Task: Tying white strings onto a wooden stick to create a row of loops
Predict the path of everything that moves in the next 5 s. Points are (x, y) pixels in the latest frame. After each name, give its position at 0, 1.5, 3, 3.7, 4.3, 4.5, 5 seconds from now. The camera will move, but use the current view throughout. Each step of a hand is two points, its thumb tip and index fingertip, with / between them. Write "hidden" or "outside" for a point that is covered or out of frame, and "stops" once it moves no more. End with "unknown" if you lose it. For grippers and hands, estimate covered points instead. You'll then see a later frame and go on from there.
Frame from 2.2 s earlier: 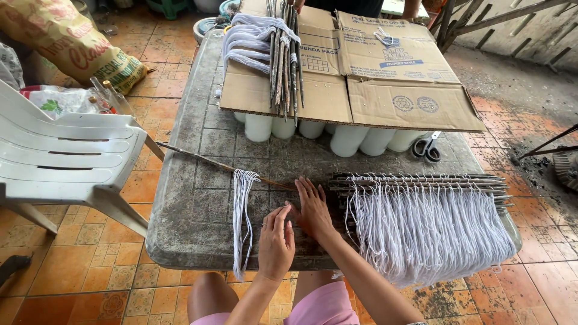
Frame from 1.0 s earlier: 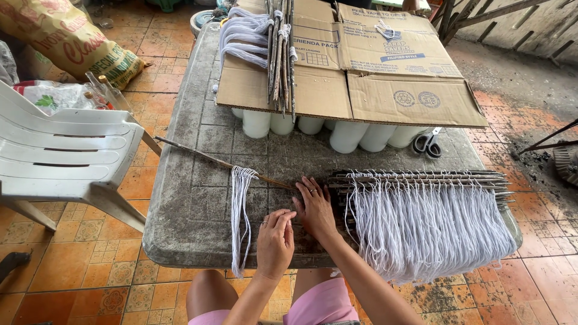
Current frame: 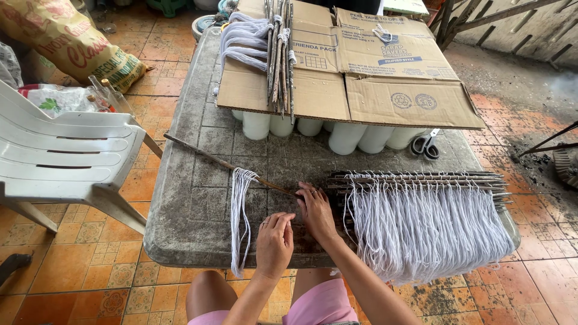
long wooden stick: (234, 168) (236, 172) (279, 202) (244, 173) (233, 142) (229, 163) (234, 187)
bunch of white strings: (239, 217) (239, 217) (276, 227) (342, 237) (322, 231) (320, 238) (324, 239)
left hand: (288, 224)/(294, 216) (289, 226)/(294, 219) (257, 205)/(243, 187) (342, 259)/(350, 258) (300, 282)/(295, 290) (300, 293)/(298, 299) (287, 305)/(279, 317)
right hand: (299, 200)/(297, 194) (300, 204)/(297, 195) (362, 253)/(358, 249) (339, 230)/(339, 218) (342, 197)/(337, 187) (341, 204)/(330, 191) (350, 221)/(341, 213)

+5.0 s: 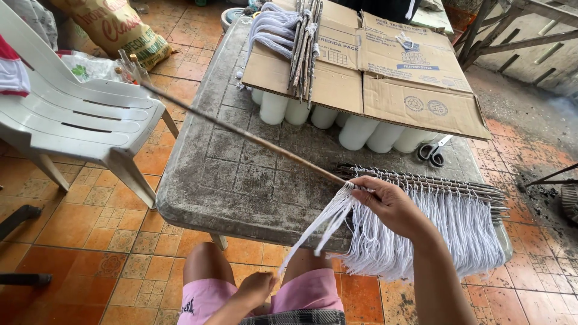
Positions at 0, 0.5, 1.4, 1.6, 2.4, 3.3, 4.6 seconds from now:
long wooden stick: (257, 140) (249, 143) (261, 156) (261, 156) (256, 166) (260, 169) (288, 186)
bunch of white strings: (325, 219) (328, 235) (337, 219) (334, 220) (334, 224) (327, 227) (332, 236)
left hand: (280, 280)/(271, 289) (345, 211)/(340, 192) (328, 195)/(330, 195) (329, 198)/(334, 207) (331, 201)/(345, 200) (289, 190)/(297, 194) (225, 173)/(219, 165)
right hand: (353, 197)/(345, 190) (342, 203)/(337, 198) (353, 206)/(351, 204) (352, 205)/(350, 204) (352, 211)/(351, 207) (350, 212)/(349, 209) (370, 225)/(369, 223)

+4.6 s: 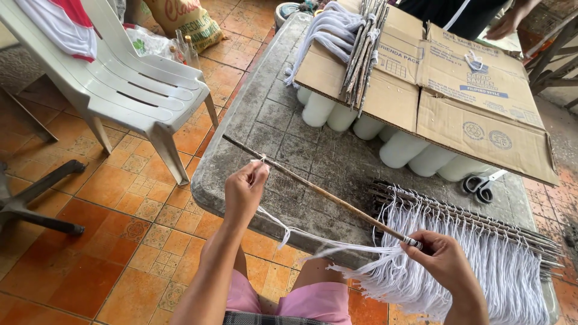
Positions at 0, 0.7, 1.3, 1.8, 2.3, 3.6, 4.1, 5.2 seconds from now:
long wooden stick: (322, 192) (335, 205) (368, 213) (378, 204) (375, 207) (322, 188) (338, 183) (308, 164)
bunch of white strings: (361, 255) (377, 269) (397, 283) (403, 279) (405, 282) (372, 260) (376, 256) (360, 249)
left hand: (265, 169)/(260, 159) (255, 165)/(256, 145) (285, 171)/(282, 140) (311, 227)/(319, 232) (297, 251)/(299, 256) (319, 183)/(330, 183) (282, 177)/(292, 175) (287, 286)/(281, 293)
right hand: (403, 252)/(403, 249) (419, 263)/(417, 259) (451, 281)/(450, 280) (454, 274)/(452, 270) (457, 277)/(453, 273) (409, 258)/(411, 258) (418, 257)/(417, 245) (386, 233)/(384, 225)

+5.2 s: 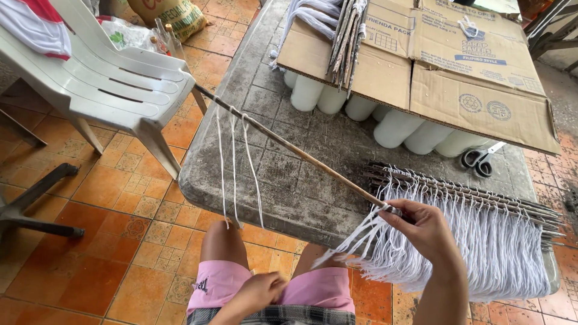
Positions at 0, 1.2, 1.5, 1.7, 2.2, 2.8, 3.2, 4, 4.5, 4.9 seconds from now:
long wooden stick: (298, 152) (251, 150) (258, 148) (258, 151) (279, 175) (272, 159) (268, 175) (284, 153) (280, 145) (248, 161)
bunch of white strings: (357, 237) (334, 236) (337, 233) (337, 233) (344, 240) (348, 239) (344, 244) (353, 240) (350, 240) (357, 221)
left hand: (286, 277)/(281, 283) (338, 213)/(345, 221) (345, 217)/(346, 209) (329, 204)/(335, 204) (231, 159)/(236, 152) (329, 219)/(334, 206) (298, 181)/(304, 186) (271, 228)/(283, 236) (295, 275)/(291, 277) (355, 235)/(357, 211)
right hand: (382, 219)/(380, 210) (340, 217)/(339, 211) (345, 213)/(345, 213) (349, 216)/(348, 217) (364, 231)/(365, 231) (358, 228)/(361, 214) (361, 235)/(363, 222) (374, 225)/(377, 220) (368, 222)/(374, 219) (350, 224)/(350, 223)

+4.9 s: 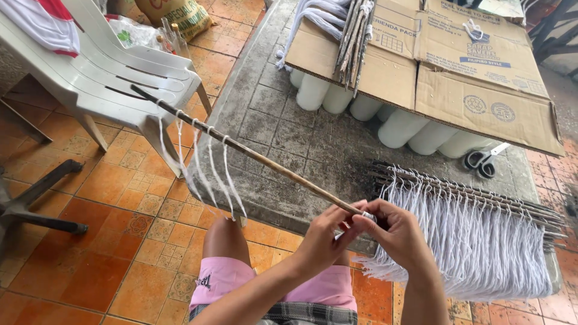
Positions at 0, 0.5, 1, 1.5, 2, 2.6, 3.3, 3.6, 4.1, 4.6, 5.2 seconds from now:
long wooden stick: (257, 157) (264, 147) (271, 164) (284, 167) (295, 146) (270, 143) (287, 158) (281, 159) (290, 164) stops
bunch of white strings: (364, 217) (354, 220) (340, 235) (347, 236) (349, 237) (360, 220) (356, 228) (350, 230) (352, 236) (353, 235) (358, 240)
left hand: (361, 230)/(364, 206) (349, 206)/(351, 207) (270, 161)/(280, 164) (245, 156)/(252, 164) (238, 240)/(235, 229) (352, 223)/(358, 212) (353, 213)/(356, 215) (341, 205)/(346, 212) (279, 171)/(282, 169) (276, 173)/(277, 171) (253, 251)/(260, 258)
right hand: (357, 219)/(357, 219) (359, 220)/(360, 216) (364, 225)/(369, 224) (374, 227)/(379, 227) (375, 220)/(375, 214) (358, 220)/(359, 219) (366, 223)/(367, 222) (360, 221)/(365, 224) (368, 226)/(377, 230) (372, 224)/(379, 228) (378, 223)/(387, 227)

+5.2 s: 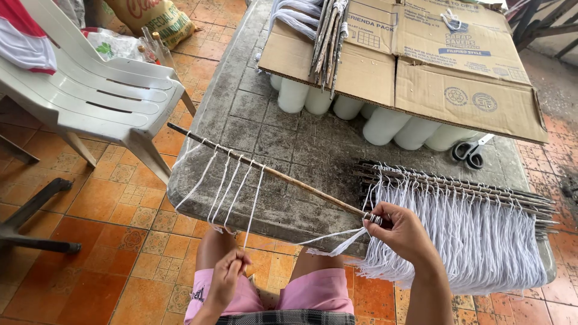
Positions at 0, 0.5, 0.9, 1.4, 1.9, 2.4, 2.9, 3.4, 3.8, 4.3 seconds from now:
long wooden stick: (274, 172) (254, 148) (251, 154) (240, 169) (256, 172) (273, 149) (260, 149) (235, 189) (254, 177) (265, 173)
bunch of white strings: (345, 242) (337, 239) (335, 234) (322, 240) (324, 243) (335, 233) (327, 236) (327, 232) (325, 237) (320, 239)
left hand: (241, 260)/(249, 267) (320, 244)/(321, 240) (338, 217)/(343, 215) (304, 203)/(312, 214) (247, 188)/(253, 190) (243, 233)/(246, 253) (263, 262)/(265, 273) (328, 241)/(328, 244) (311, 220)/(318, 223) (279, 192)/(285, 206)
right hand: (363, 224)/(373, 228) (349, 216)/(352, 219) (347, 219)/(347, 214) (341, 227)/(338, 223) (349, 226)/(353, 229) (354, 214)/(356, 216) (342, 219)/(342, 220) (326, 240)/(321, 232) (343, 235)/(348, 241) (352, 234)/(357, 237)

